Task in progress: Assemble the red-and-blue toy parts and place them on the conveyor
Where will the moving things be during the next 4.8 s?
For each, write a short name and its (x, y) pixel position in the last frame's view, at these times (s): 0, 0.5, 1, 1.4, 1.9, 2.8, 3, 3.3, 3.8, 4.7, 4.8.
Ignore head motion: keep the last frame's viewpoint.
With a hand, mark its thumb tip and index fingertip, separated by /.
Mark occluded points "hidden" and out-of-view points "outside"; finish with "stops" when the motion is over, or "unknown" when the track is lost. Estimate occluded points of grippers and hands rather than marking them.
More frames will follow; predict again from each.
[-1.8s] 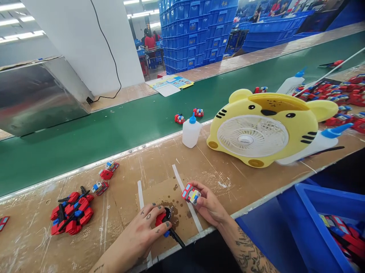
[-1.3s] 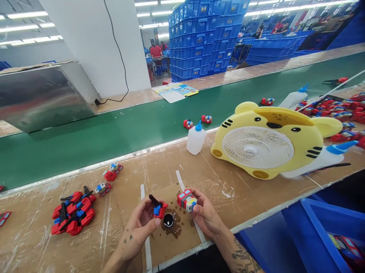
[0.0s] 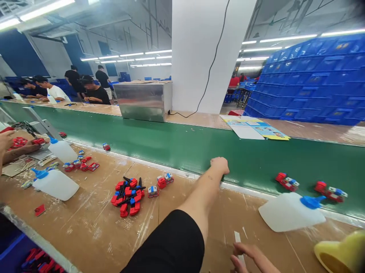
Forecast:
red toy arm with black gun: hidden hidden (125, 207) (126, 215) outside (207, 233) (203, 216) (229, 166) (227, 165) (242, 168) (242, 168)
red-and-blue toy robot torso: (169, 178) (176, 184) (185, 190) (247, 256) outside (225, 258) (213, 238) (231, 175) (228, 169) (247, 174) (247, 174)
red toy arm with black gun: hidden hidden hidden (135, 211) (135, 211) (135, 211) (135, 211) (135, 211) (135, 211) (128, 218) (142, 230)
red-and-blue toy robot torso: (161, 182) (161, 182) (161, 182) (161, 182) (161, 182) (161, 182) (161, 182) (161, 182) (161, 182) (200, 211) (214, 229)
left hand: (231, 170)/(227, 165) (194, 172)/(193, 163) (131, 207)/(129, 208) (128, 220)/(126, 209) outside (223, 267)/(215, 230) (229, 257)/(206, 209) (235, 185)/(230, 167) (232, 175)/(222, 159) (130, 223)/(135, 218) (141, 236)/(146, 226)

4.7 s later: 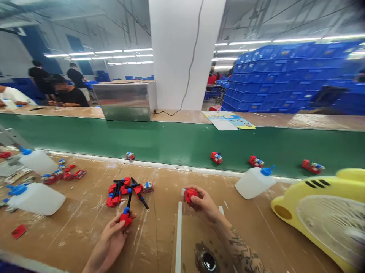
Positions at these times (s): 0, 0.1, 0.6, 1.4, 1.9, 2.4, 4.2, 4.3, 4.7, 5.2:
red toy arm with black gun: (126, 215) (142, 223) (214, 263) (218, 235) (212, 214) (203, 159) (250, 161) stops
red-and-blue toy robot torso: (190, 196) (202, 207) (251, 247) (246, 254) (220, 232) (204, 164) (255, 164) stops
red toy arm with black gun: hidden hidden hidden hidden hidden hidden hidden hidden (189, 263) (197, 264)
red-and-blue toy robot torso: (130, 156) (130, 156) (130, 156) (130, 156) (130, 156) (130, 156) (229, 225) (237, 233) (250, 253) (240, 253)
left hand: (128, 219)/(132, 215) (140, 227)/(144, 219) (205, 270)/(214, 253) (212, 245)/(210, 227) (213, 232)/(211, 213) (208, 170)/(204, 165) unknown
right hand: (187, 197)/(183, 189) (204, 211)/(196, 197) (259, 256)/(250, 235) (238, 263)/(239, 248) (219, 239)/(215, 217) (209, 201)/(217, 183) (222, 223)/(217, 207) (232, 227)/(225, 214) (267, 259)/(248, 238) (260, 272)/(247, 241)

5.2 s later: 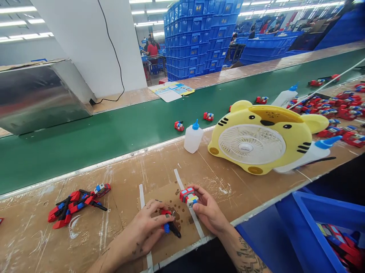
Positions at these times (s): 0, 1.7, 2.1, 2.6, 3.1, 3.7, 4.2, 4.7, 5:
red toy arm with black gun: (169, 222) (149, 133) (179, 124) stops
red-and-blue toy robot torso: (189, 197) (152, 135) (182, 125) stops
red toy arm with black gun: hidden hidden hidden (44, 223) (111, 220) (165, 236) (142, 213) (129, 194) (144, 148)
red-and-blue toy robot torso: (102, 190) (102, 190) (98, 192) (140, 189) (181, 189) (192, 196) (179, 201) (152, 198) (154, 154)
left hand: (162, 229)/(176, 221) (162, 139)/(152, 130) (79, 212)/(91, 199) (90, 201)/(96, 194) (134, 212)/(142, 198) (167, 233)/(176, 230) (158, 217)/(158, 200) (163, 200)/(154, 183) (162, 154)/(155, 147)

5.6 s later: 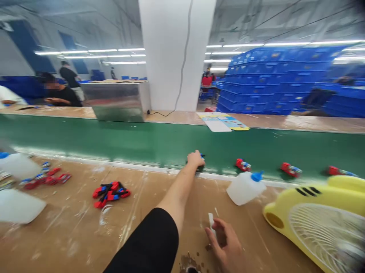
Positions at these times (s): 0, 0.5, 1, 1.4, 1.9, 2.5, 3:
red toy arm with black gun: (201, 157) (180, 162) stops
red-and-blue toy robot torso: (193, 175) (186, 164) stops
left hand: (205, 160)/(199, 155) (159, 181)/(159, 196) (147, 192)/(155, 229) (138, 209)/(159, 259) (140, 208)/(166, 257) (149, 204)/(166, 255) (162, 206)/(170, 259)
right hand: (208, 229)/(212, 221) (212, 224)/(213, 226) (169, 208)/(170, 215) (145, 217)/(142, 214) (147, 214)/(146, 218) (151, 212)/(149, 214) (154, 213)/(155, 213)

